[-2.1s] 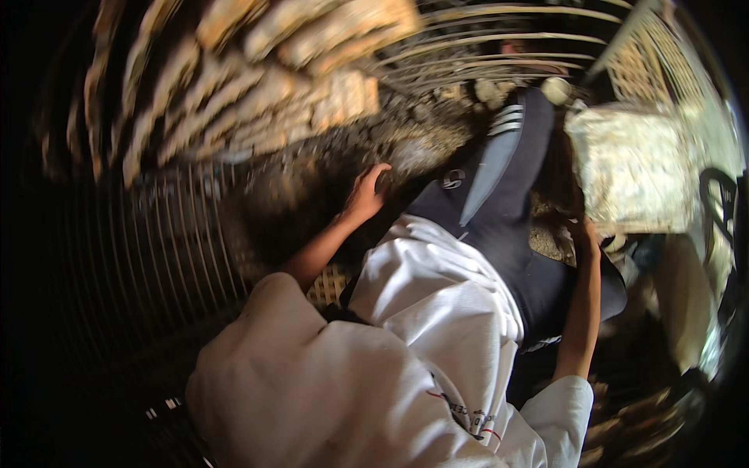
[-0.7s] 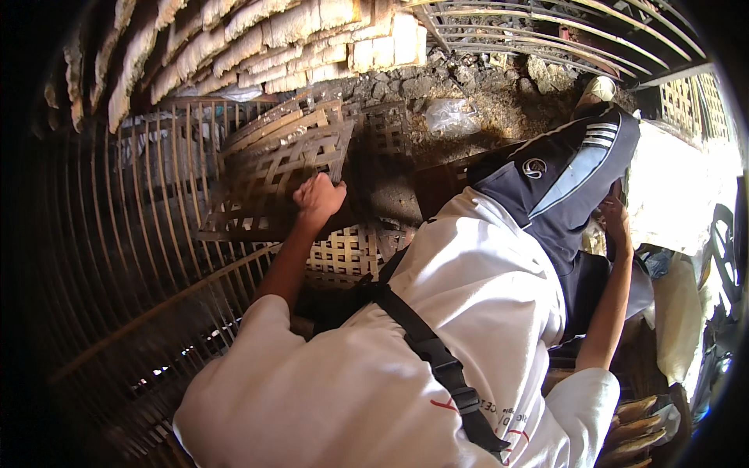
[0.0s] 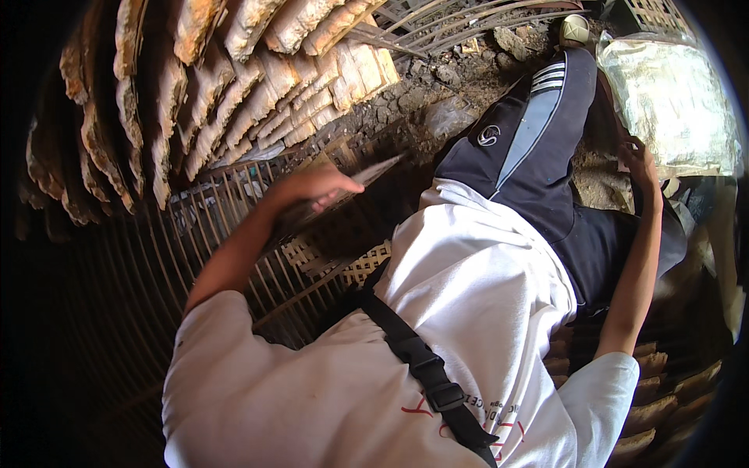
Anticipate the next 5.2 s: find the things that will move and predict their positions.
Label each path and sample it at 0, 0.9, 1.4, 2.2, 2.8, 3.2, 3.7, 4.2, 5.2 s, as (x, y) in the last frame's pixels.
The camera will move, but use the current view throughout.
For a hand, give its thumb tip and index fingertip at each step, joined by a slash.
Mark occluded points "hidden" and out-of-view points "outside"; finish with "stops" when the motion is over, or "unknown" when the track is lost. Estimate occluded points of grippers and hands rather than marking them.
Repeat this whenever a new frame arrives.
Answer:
woven bamboo lattice tray: (328, 205) (439, 108) (558, 30) (703, 107) (670, 105) (675, 103) stops
translucent plastic sheet: hidden hidden (680, 255) (680, 255) (680, 255) (680, 255) (663, 250) (661, 254) (709, 278)
left hand: (360, 189)/(325, 191) (453, 79)/(403, 90) (548, 7)/(525, 2) unknown
right hand: (623, 145)/(624, 137) (624, 144)/(628, 137) (616, 139)/(635, 123) (706, 159)/(695, 153) (687, 148)/(681, 162) (685, 144)/(682, 158) (654, 269)/(652, 287) (634, 266)/(632, 263) (702, 327)/(709, 316)

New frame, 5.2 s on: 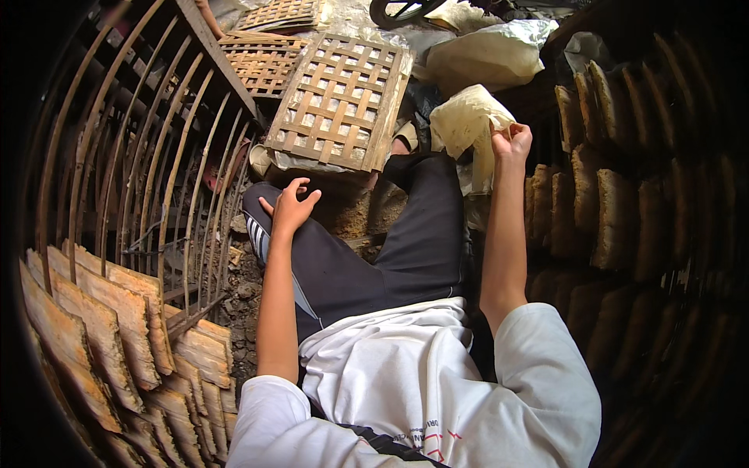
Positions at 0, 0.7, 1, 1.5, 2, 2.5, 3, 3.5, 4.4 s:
translucent plastic sheet: (468, 117) (459, 121) (479, 133) (466, 120) (407, 78) (354, 207) (322, 227) (295, 234) (315, 243)
translucent plastic sheet: (480, 170) (472, 184) (474, 198) (471, 191) (465, 180) stops
left hand: (319, 192)/(307, 182) (463, 166)/(431, 132) (459, 136)/(454, 130) (416, 49)/(417, 44) (351, 14)/(352, 15) (323, 171)/(321, 174) (279, 225)/(279, 218) (262, 201)/(261, 200) (302, 205)/(301, 205)
right hand: (513, 121)/(506, 113) (515, 113)/(508, 106) (528, 133)/(527, 131) (503, 166)/(503, 161) (503, 172)/(502, 173) (330, 195)/(324, 161) (312, 203)/(305, 202) (316, 222)/(311, 206) (311, 223)/(316, 214)

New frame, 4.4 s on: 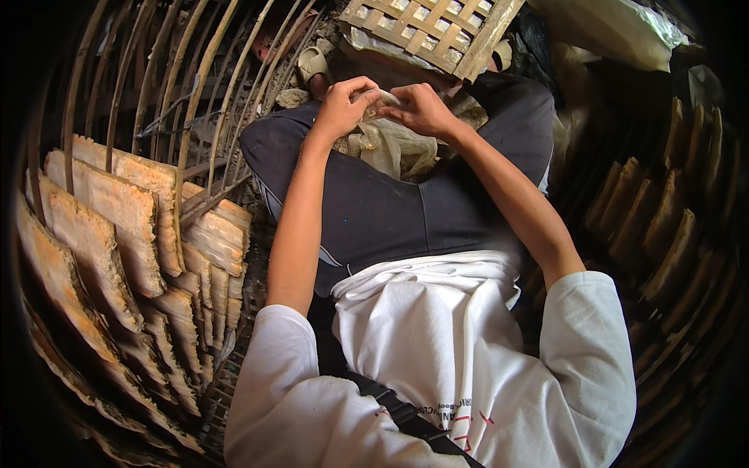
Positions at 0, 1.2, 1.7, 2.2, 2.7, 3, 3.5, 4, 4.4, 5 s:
translucent plastic sheet: (386, 143) (385, 121) (381, 114) (336, 81) (300, 64) (284, 67) (260, 74) (294, 76) (372, 80) (399, 112)
left hand: (378, 93)/(376, 93) (361, 82)/(363, 82) (343, 67)/(345, 65) (278, 29)/(279, 26) (235, 7)/(233, 9) (203, 5)/(205, 7) (147, 28)/(154, 27) (189, 40)/(183, 39) (368, 96)/(373, 54) (381, 87)/(380, 89)
right hand: (383, 116)/(391, 107) (398, 112)/(399, 105) (403, 107)/(403, 102) (416, 111)/(413, 106) (405, 107)/(403, 102) (408, 110)/(405, 102) (412, 116)/(411, 106) (424, 104)/(426, 101) (404, 117)/(400, 109) (396, 113)/(398, 105)

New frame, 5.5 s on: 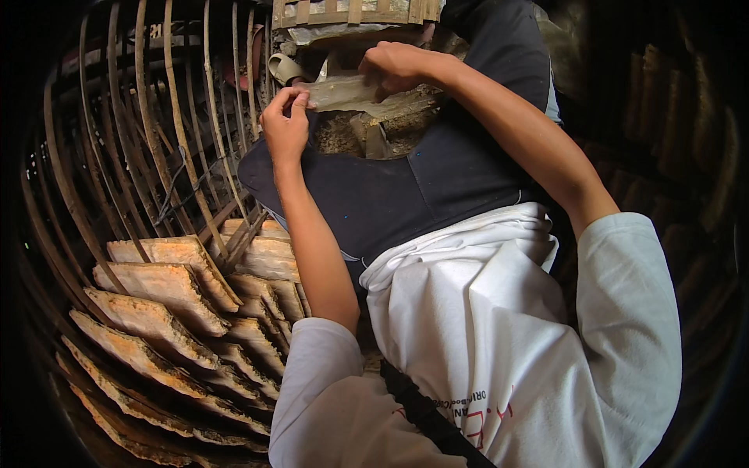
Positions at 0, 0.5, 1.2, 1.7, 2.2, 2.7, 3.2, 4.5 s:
translucent plastic sheet: (349, 94) (354, 98) (351, 95) (334, 99) (334, 69) (305, 88) (302, 98) (255, 122)
left hand: (306, 92)/(308, 91) (312, 94)/(314, 94) (303, 92)/(304, 91) (270, 102)/(272, 100) (332, 77)/(320, 52) (262, 86)/(261, 84) (270, 82)/(266, 84) (145, 154)/(147, 152)
right hand: (366, 93)/(364, 80) (373, 90)/(368, 83) (374, 84)/(368, 77) (386, 81)/(382, 75) (355, 69)/(343, 54) (364, 75)/(356, 66) (359, 83)/(355, 78) (383, 79)/(378, 71)

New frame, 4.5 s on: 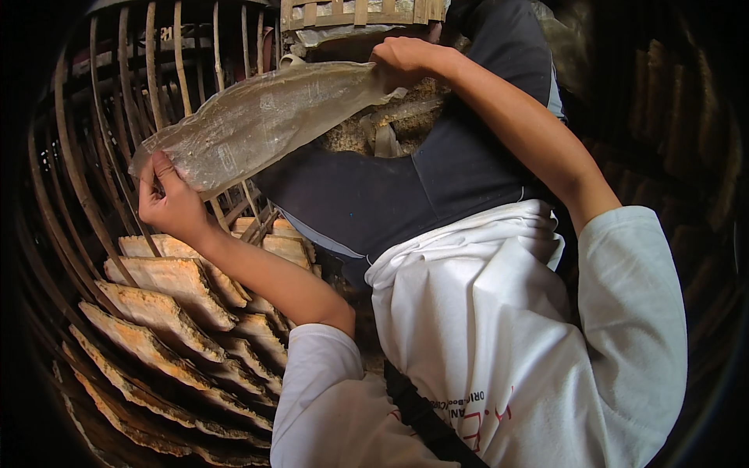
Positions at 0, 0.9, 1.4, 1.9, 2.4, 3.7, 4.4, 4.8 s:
translucent plastic sheet: (263, 121) (349, 113) (337, 110) (358, 85) (358, 81) (343, 105) (333, 120) (355, 141)
left hand: (156, 150)/(159, 149) (340, 84)/(333, 88) (280, 86)/(279, 92) (373, 115)/(349, 84) (328, 105)/(329, 100) (303, 81)/(300, 88) (281, 108)/(283, 117) (309, 133)/(313, 129)
right hand: (391, 79)/(386, 71) (348, 87)/(356, 80) (376, 98)/(368, 91) (347, 63)/(348, 74) (335, 57)/(348, 68) (338, 102)/(336, 86) (368, 107)/(356, 88) (380, 142)/(341, 127)

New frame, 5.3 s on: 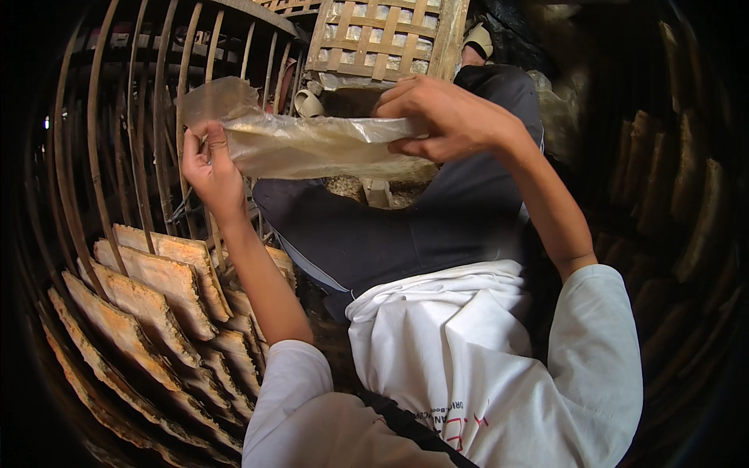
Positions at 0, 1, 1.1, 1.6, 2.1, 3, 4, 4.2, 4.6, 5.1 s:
translucent plastic sheet: (310, 143) outside outside (400, 14) (393, 26) (390, 30) (391, 11) (381, 12) stops

